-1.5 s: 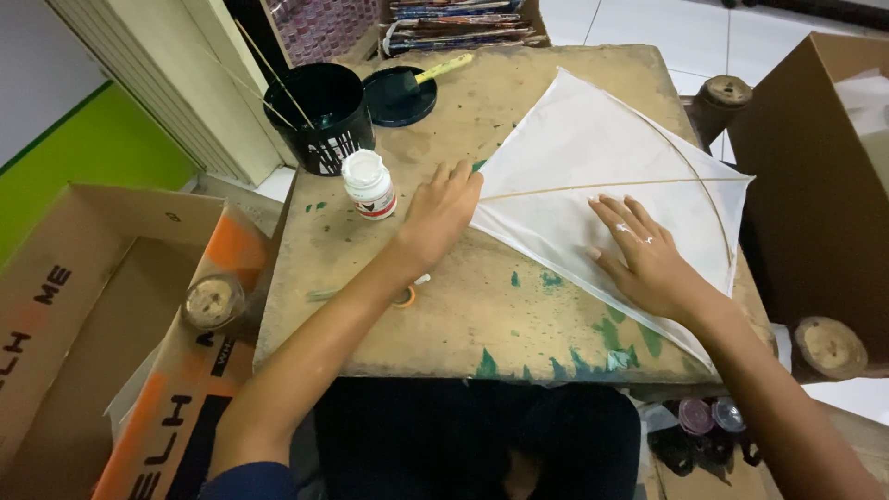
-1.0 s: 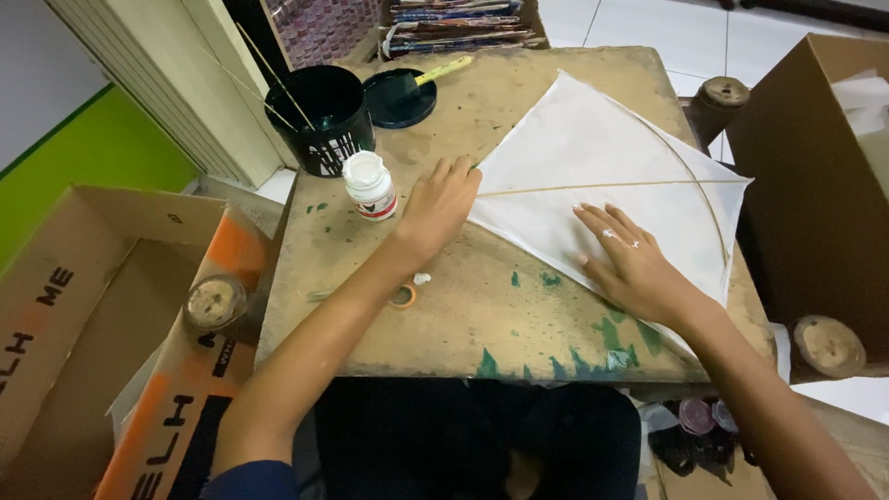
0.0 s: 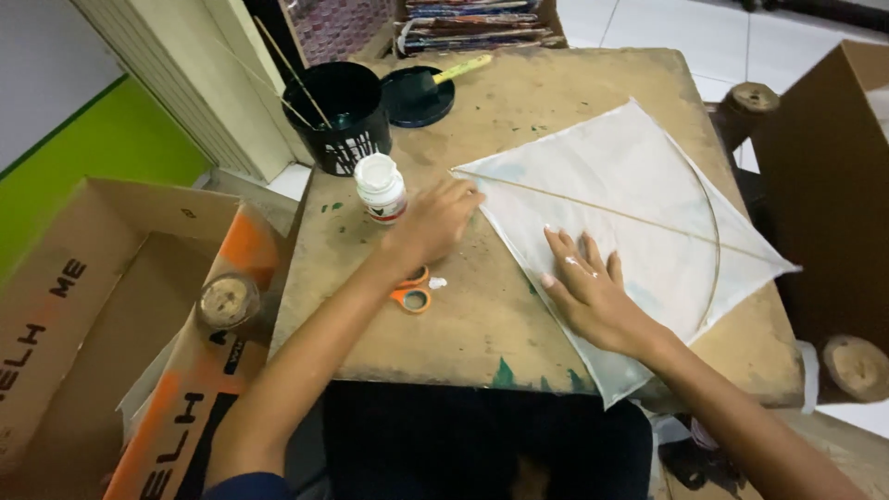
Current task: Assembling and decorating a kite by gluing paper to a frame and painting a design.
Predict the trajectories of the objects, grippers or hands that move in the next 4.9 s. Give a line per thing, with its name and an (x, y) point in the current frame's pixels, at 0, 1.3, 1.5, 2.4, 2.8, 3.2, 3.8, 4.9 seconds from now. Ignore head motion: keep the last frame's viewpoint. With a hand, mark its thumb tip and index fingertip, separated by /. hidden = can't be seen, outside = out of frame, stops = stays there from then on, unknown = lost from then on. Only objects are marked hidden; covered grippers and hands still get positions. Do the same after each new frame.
white paper kite: (625, 226) (597, 210) (597, 210) (597, 210) (597, 210) (625, 234) (603, 199) (600, 194)
white glue jar: (381, 189) (368, 177) (370, 175) (360, 172) (342, 167) stops
left hand: (468, 208)/(481, 204) (366, 199)/(356, 154) (362, 199)/(360, 152) (355, 195)/(335, 138) (413, 182)/(416, 139) (439, 195)/(459, 174) (430, 207)/(442, 192) (429, 216)/(431, 179)
right hand: (544, 277)/(549, 230) (392, 196)/(382, 167) (393, 198)/(389, 178) (440, 182)/(407, 159) (499, 188)/(490, 159) (499, 238)/(498, 192) (509, 239)/(494, 204) (465, 244)/(460, 225)

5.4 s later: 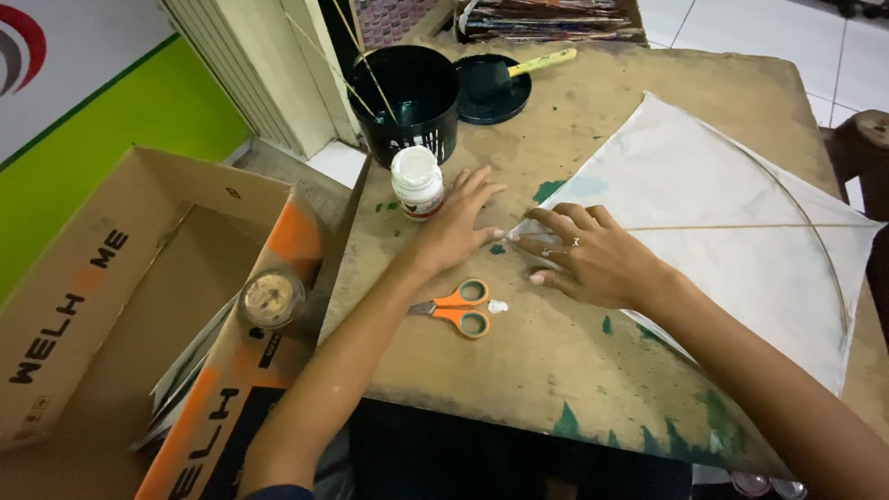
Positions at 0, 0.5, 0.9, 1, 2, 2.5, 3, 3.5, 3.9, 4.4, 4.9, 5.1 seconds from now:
white paper kite: (708, 231) (708, 230) (709, 232) (710, 234) (714, 240) (717, 244) stops
left hand: (501, 231)/(507, 187) (500, 231)/(504, 186) (501, 232)/(505, 188) (500, 233)/(505, 188) (520, 258)/(537, 228) (534, 243)/(545, 228) (533, 254)/(540, 241) (531, 261)/(538, 242) (531, 265)/(545, 243) (529, 256)/(537, 245) (526, 245)/(550, 224) (544, 252)/(553, 212)
right hand: (532, 276)/(524, 248) (570, 284)/(545, 252) (561, 294)/(548, 266) (568, 295)/(549, 270) (602, 298)/(595, 247) (594, 311)/(591, 266) (606, 303)/(597, 263) (603, 301)/(596, 263) (615, 296)/(602, 261) (596, 304)/(593, 266) (608, 297)/(607, 256) (608, 298)/(611, 254)

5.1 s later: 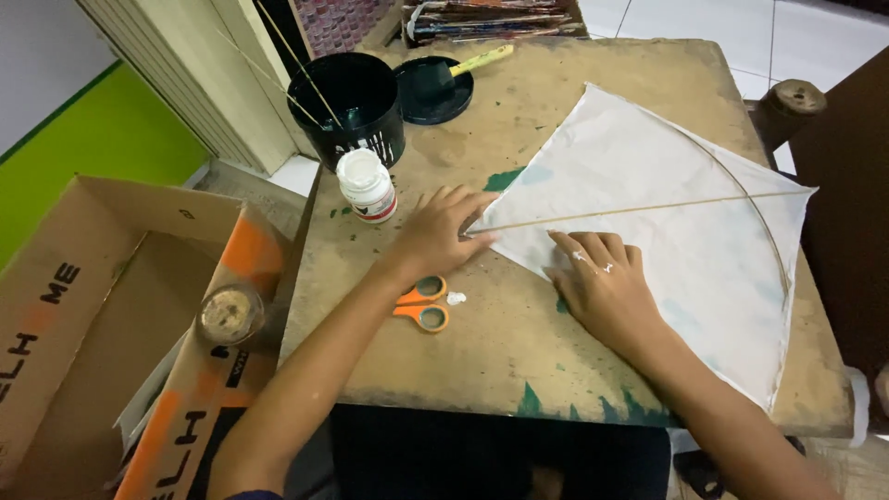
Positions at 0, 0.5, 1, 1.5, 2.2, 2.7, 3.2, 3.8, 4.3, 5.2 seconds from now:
white paper kite: (656, 217) (653, 215) (656, 216) (653, 214) (649, 220) (661, 222) (671, 228) (679, 88) (632, 125) (599, 220)
left hand: (493, 237)/(498, 198) (505, 240)/(500, 189) (510, 241)/(497, 190) (519, 259)/(505, 192) (523, 255)/(504, 188) (607, 336)/(620, 274) (647, 376)/(667, 290) (605, 145)/(604, 171) (504, 178)/(521, 181) (504, 160)/(476, 109)
right hand: (558, 274)/(554, 232) (552, 272)/(557, 224) (551, 264)/(551, 221) (544, 268)/(551, 221) (571, 266)/(559, 224) (712, 313)/(720, 272) (841, 367)/(872, 307) (884, 390)/outside (596, 253)/(645, 168) (575, 248)/(587, 204)

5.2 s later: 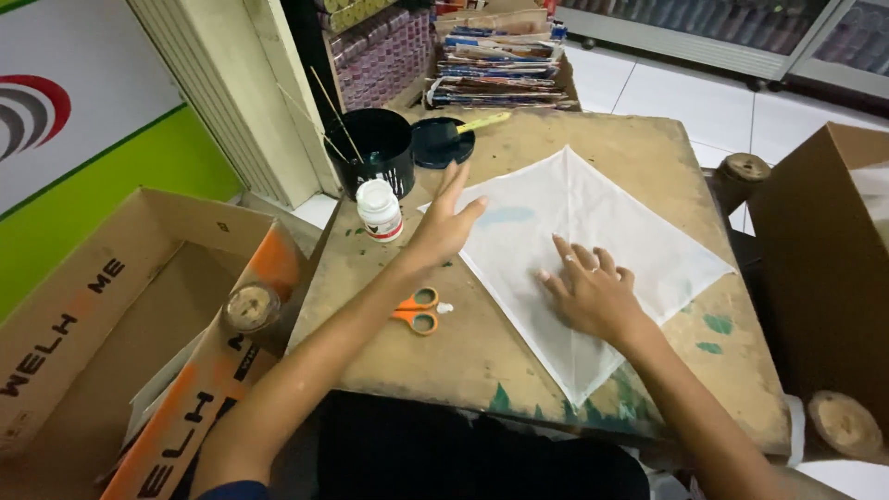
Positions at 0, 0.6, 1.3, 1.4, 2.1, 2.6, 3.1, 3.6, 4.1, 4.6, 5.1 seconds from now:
white paper kite: (574, 257) (551, 224) stops
foam brush with yellow handle: (460, 128) (460, 128) (451, 124) (453, 126) (433, 118) (430, 78) (388, 140) (376, 117) (452, 92) (452, 129) (456, 117)
left hand: (485, 198)/(466, 160) (439, 121)/(439, 101) (416, 101)/(417, 105) (411, 100)/(414, 107) (397, 99)/(403, 101) (367, 81)/(371, 82) (299, 99)/(297, 90) (311, 94)/(310, 83) (362, 87)/(365, 80) (389, 86)/(392, 82) (392, 89)/(394, 82)
right hand: (546, 273)/(558, 239) (474, 141)/(478, 116) (469, 126)/(462, 112) (473, 127)/(465, 113) (449, 117)/(443, 114) (455, 76)/(452, 66) (404, 131)/(404, 123) (392, 112)/(393, 110) (479, 81)/(475, 76) (469, 125)/(453, 109) (470, 113)/(460, 89)

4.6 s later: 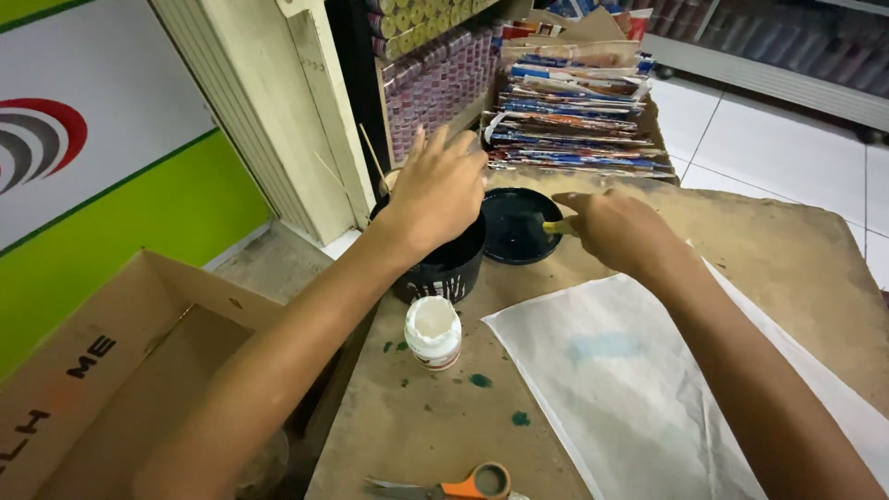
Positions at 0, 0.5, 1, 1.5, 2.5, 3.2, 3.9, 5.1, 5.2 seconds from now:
white paper kite: (681, 389) (681, 389) (681, 389) (681, 389) (717, 460) (737, 470) (737, 481) (741, 471) (738, 468)
foam brush with yellow handle: (549, 226) (561, 217) (563, 232) (578, 214) (833, 412) (739, 324) (718, 313) (696, 314) (692, 312)
left hand: (478, 176)/(480, 165) (482, 181)/(484, 167) (483, 188)/(484, 167) (492, 202)/(509, 191) (552, 359)/(527, 326) (642, 406)/(631, 349) (649, 414)/(634, 359) (644, 413)/(633, 354) (642, 413)/(633, 355)
right hand: (576, 227)/(554, 199) (583, 217)/(571, 179) (592, 231)/(585, 206) (624, 213)/(607, 196) outside/(879, 402) (755, 350)/(768, 300) (728, 329)/(733, 287) (718, 336)/(706, 290) (716, 326)/(705, 282)

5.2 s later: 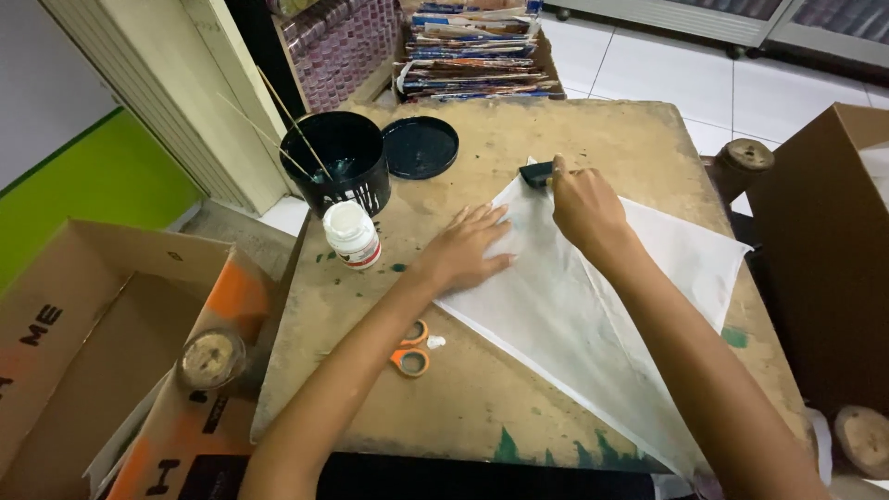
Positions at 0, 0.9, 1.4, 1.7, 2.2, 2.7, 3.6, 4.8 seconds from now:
white paper kite: (594, 289) (595, 293) (594, 294) (590, 291) (592, 294) (585, 291) (598, 304) (605, 330)
foam brush with yellow handle: (547, 179) (546, 189) (554, 205) (566, 224) (587, 258) (602, 302) (631, 361) outside
left hand: (516, 259)/(511, 224) (521, 268)/(514, 226) (522, 269)/(515, 226) (523, 271)/(515, 228) (524, 271)/(513, 228) (536, 264)/(514, 231) (573, 335)/(560, 291) (569, 361)/(556, 312)
right hand: (570, 190)/(559, 157) (570, 212)/(563, 179) (579, 230)/(571, 184) (596, 251)/(582, 204) (625, 285)/(602, 239) (642, 344)/(617, 287) (672, 406)/(649, 345) outside

